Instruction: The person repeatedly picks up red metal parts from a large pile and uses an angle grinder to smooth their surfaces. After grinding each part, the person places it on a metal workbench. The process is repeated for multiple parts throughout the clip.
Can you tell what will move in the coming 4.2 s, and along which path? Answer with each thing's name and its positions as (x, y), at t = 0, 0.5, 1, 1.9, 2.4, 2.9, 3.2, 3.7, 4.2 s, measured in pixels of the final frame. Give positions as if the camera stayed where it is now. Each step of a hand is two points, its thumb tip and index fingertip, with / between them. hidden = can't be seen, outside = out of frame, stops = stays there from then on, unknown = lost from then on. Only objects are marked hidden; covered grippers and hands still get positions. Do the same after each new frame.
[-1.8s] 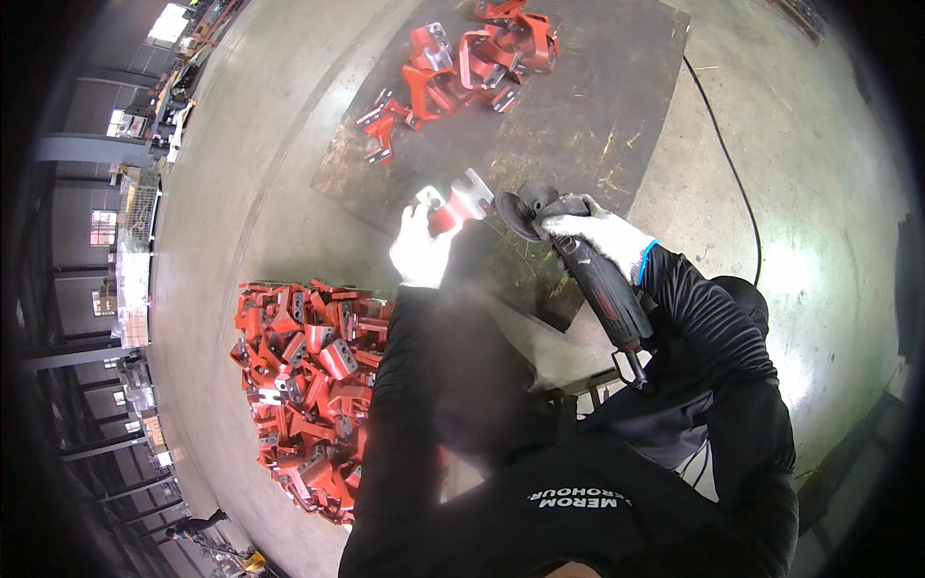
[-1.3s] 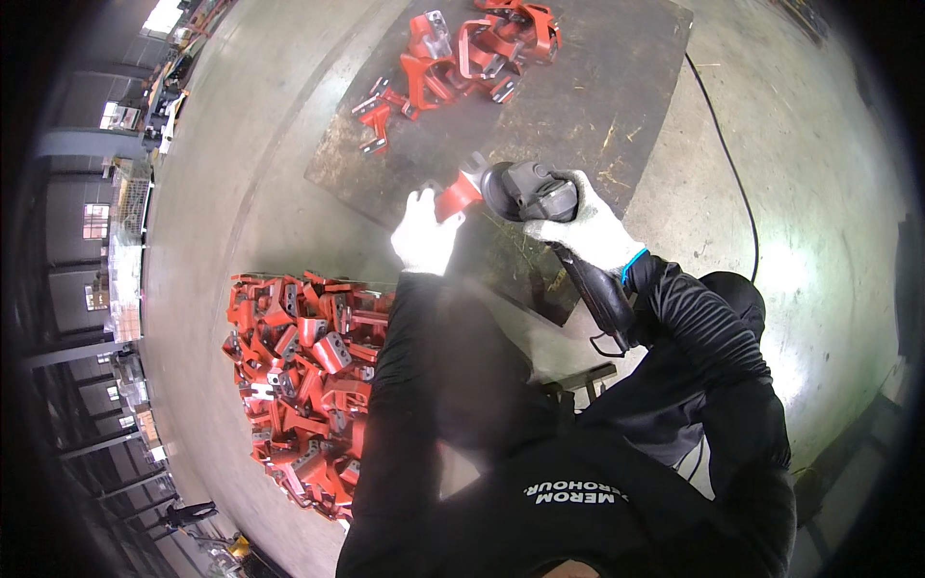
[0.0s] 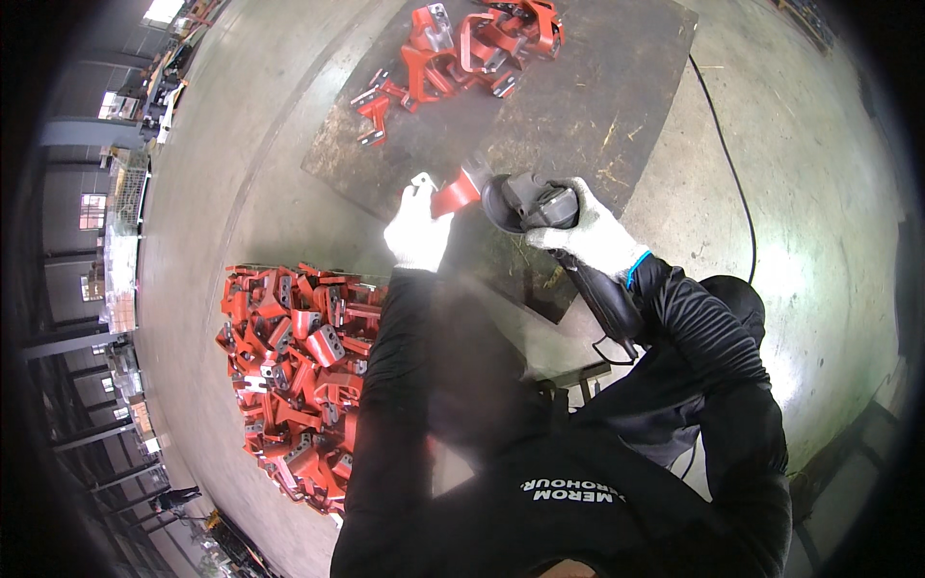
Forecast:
black angle grinder: (578, 262) (582, 262) (576, 248) (579, 252) (591, 255) (586, 234) (583, 233) (585, 240) (555, 194)
red metal bracket: (452, 192) (440, 181) (462, 197) (461, 198) (437, 188) (495, 233) (514, 237) (490, 229) (503, 210)
left hand: (453, 211)/(430, 181) (438, 205)/(411, 181) (466, 216)/(445, 182) (460, 214)/(435, 184) (443, 200)/(413, 185) (466, 211)/(468, 211) (488, 221)/(499, 213) (456, 207)/(477, 211) (496, 236)/(508, 217)
right hand: (532, 237)/(552, 186) (539, 241)/(560, 190) (535, 224)/(557, 177) (543, 221)/(557, 185) (562, 213)/(568, 197) (548, 191)/(571, 155) (543, 191)/(563, 151) (547, 202)/(572, 169) (555, 224)/(564, 162)

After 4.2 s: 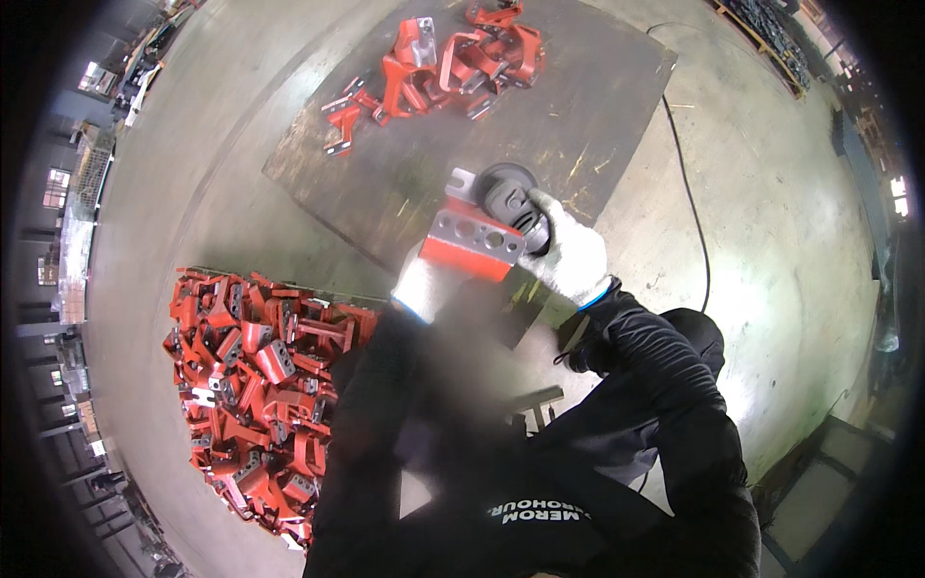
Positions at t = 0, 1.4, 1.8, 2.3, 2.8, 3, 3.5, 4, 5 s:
black angle grinder: (529, 224) (537, 206) (525, 208) (527, 208) (559, 214) (568, 222) (533, 245) (556, 254) (556, 279)
red metal bracket: (471, 234) (482, 229) (510, 247) (511, 246) (507, 241) (482, 230) (430, 224) (432, 227) (428, 209)
left hand: (462, 260)/(476, 242) (452, 227)/(468, 218) (481, 247)/(492, 226) (483, 238)/(493, 226) (478, 238)/(488, 224) (448, 220)/(458, 210) (411, 213)/(410, 210) (409, 211)/(412, 208) (399, 209)/(413, 204)
right hand: (525, 253)/(541, 193) (533, 238)/(548, 180) (526, 240)/(537, 182) (526, 238)/(537, 182) (529, 230)/(560, 177) (541, 227)/(574, 181) (505, 267)/(527, 201) (520, 251)/(538, 185) (522, 250)/(537, 216)

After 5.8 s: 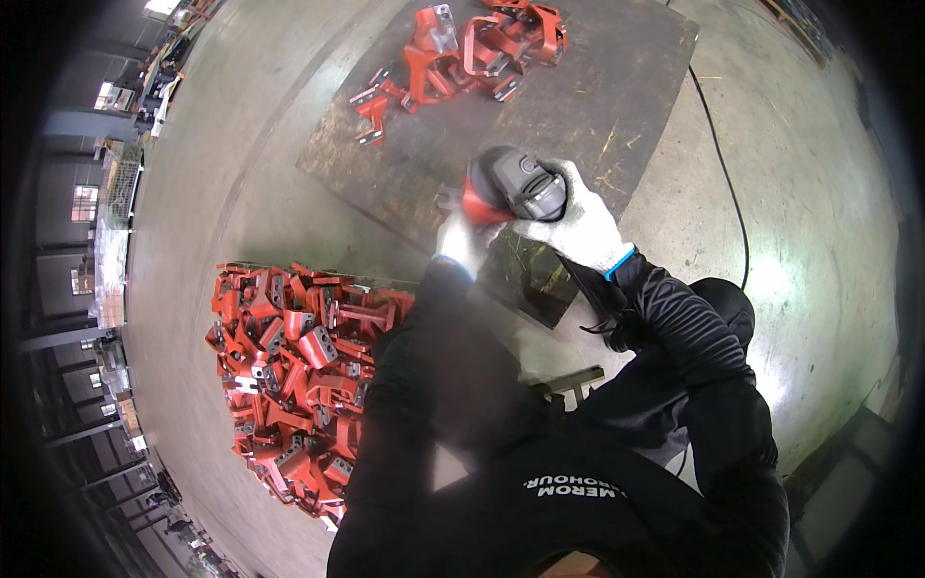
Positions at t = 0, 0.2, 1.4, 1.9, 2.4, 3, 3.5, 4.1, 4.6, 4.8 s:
black angle grinder: (549, 217) (550, 217) (572, 215) (607, 225) (583, 236) (513, 181) (577, 260) (559, 241) (569, 242) (568, 237)
red metal bracket: (477, 201) (476, 200) (457, 197) (482, 208) (504, 217) (499, 217) (501, 210) (495, 206) (503, 202) (506, 197)
left hand: (464, 201)/(475, 193) (465, 199)/(477, 191) (465, 215)/(471, 202) (477, 200)/(460, 195) (494, 230)/(468, 204) (490, 229)/(473, 208) (497, 222)/(479, 198) (495, 223)/(480, 199) (502, 218)/(486, 192) (506, 215)/(487, 188)
right hand: (517, 226)/(547, 167) (522, 230)/(550, 173) (548, 230)/(570, 166) (578, 198)/(613, 161) (549, 223)/(577, 183) (504, 202)/(518, 168) (540, 235)/(562, 212) (548, 259)/(557, 218) (535, 218)/(543, 190) (528, 218)/(529, 183)

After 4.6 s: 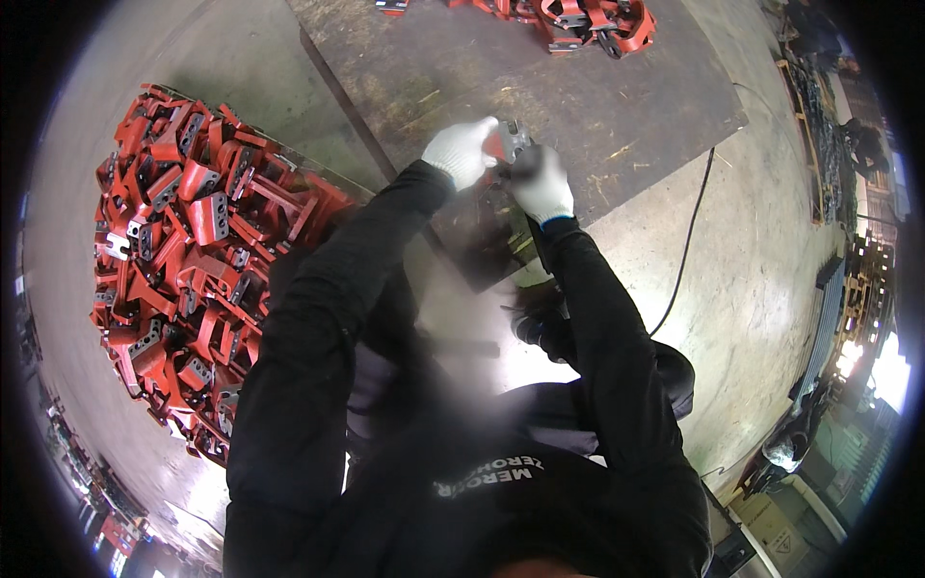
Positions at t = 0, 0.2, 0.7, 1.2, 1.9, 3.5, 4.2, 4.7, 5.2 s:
black angle grinder: (532, 217) (530, 210) (515, 185) (541, 187) (531, 181) (527, 179) (677, 256) (694, 241) (658, 225)
red metal bracket: (502, 146) (508, 143) (511, 145) (510, 144) (506, 145) (494, 154) (520, 126) outside hidden
left hand: (491, 161)/(488, 126) (497, 161)/(493, 123) (496, 160)/(493, 121) (499, 161)/(496, 123) (492, 160)/(488, 132) (479, 156)/(473, 128) (518, 125)/(507, 111) (617, 17)/outside (237, 333)/(210, 326)
right hand: (512, 176)/(534, 155) (502, 171)/(522, 140) (512, 202)/(520, 196) (526, 208)/(560, 176) (511, 197)/(543, 160) (521, 195)/(544, 164) (723, 212)/(711, 209) (737, 204)/(722, 199) (697, 175)/(684, 171)

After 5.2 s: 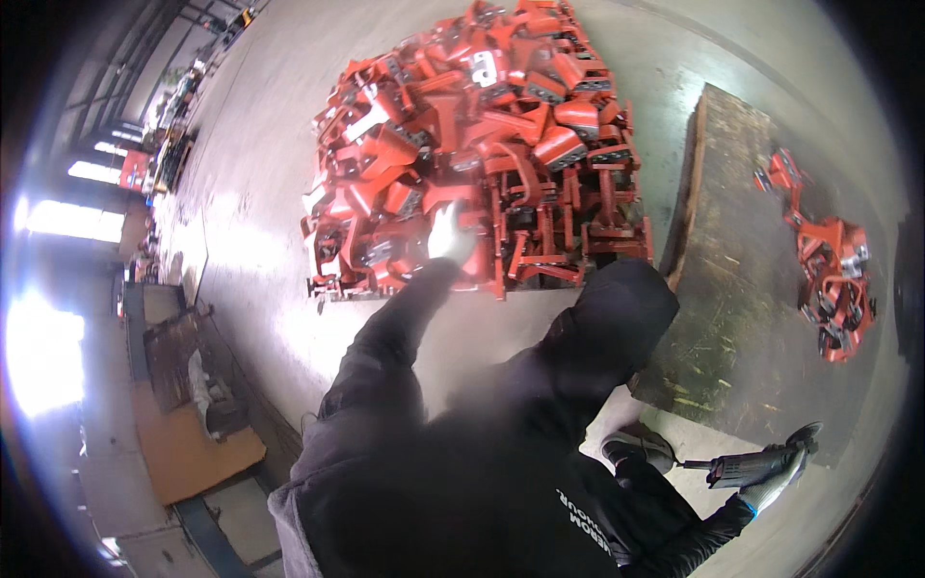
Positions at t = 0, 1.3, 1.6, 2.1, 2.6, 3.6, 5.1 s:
black angle grinder: (759, 464) (751, 451) (740, 446) (734, 440) (730, 428) stops
red metal bracket: hidden (397, 216) (553, 141) (750, 304) (748, 309) (760, 300) (755, 311)
left hand: (478, 224)/(466, 195) (400, 246)/(381, 240) (526, 160)/(518, 136) (737, 307)/(752, 277) (733, 298)/(755, 286) (751, 309)/(760, 281) (745, 318)/(761, 292)
right hand: (803, 453)/(798, 446) (792, 439)/(792, 431) (785, 428)/(785, 434) (775, 416)/(778, 417) (771, 405)/(771, 395) (757, 400)/(774, 396) (757, 400)/(775, 396)

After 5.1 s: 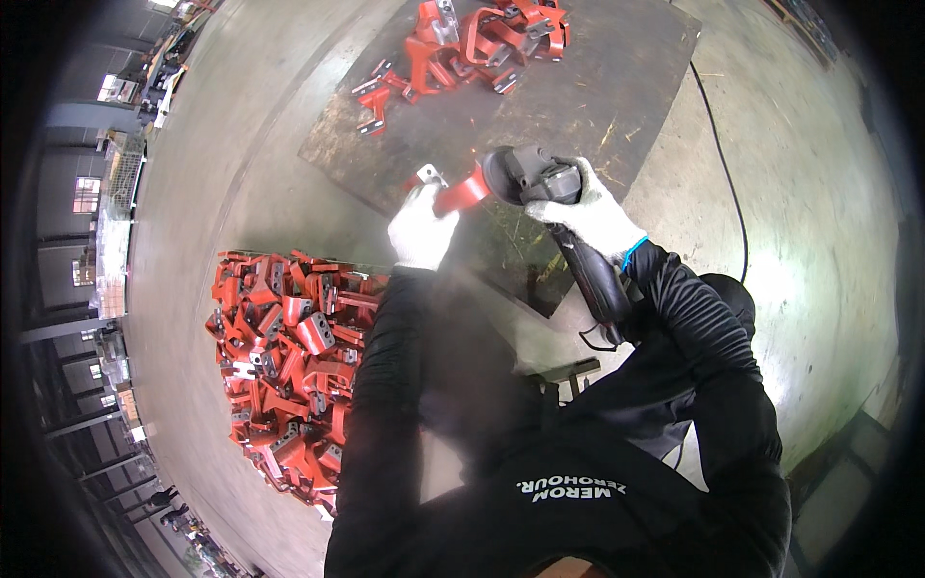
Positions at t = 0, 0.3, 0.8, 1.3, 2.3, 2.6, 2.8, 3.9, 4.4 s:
black angle grinder: (574, 243) (568, 242) (573, 252) (576, 263) (583, 236) (576, 227) (571, 221) (535, 167) (533, 171)
red metal bracket: (455, 192) (454, 196) (452, 196) (442, 188) (441, 196) (489, 236) (503, 237) (509, 204) (511, 207)
left hand: (460, 206)/(436, 184) (453, 209)/(435, 186) (446, 209)/(435, 187) (439, 207)/(423, 181) (440, 200)/(414, 181) (466, 214)/(463, 203) (477, 216)/(481, 207) (486, 214)/(496, 196) (473, 200)/(498, 193)
right hand: (531, 213)/(550, 167) (528, 214)/(548, 167) (532, 220)/(546, 175) (533, 233)/(546, 184) (549, 185)/(561, 164) (540, 177)/(564, 144) (536, 176)/(558, 140) (542, 210)/(551, 153) (545, 208)/(549, 155)

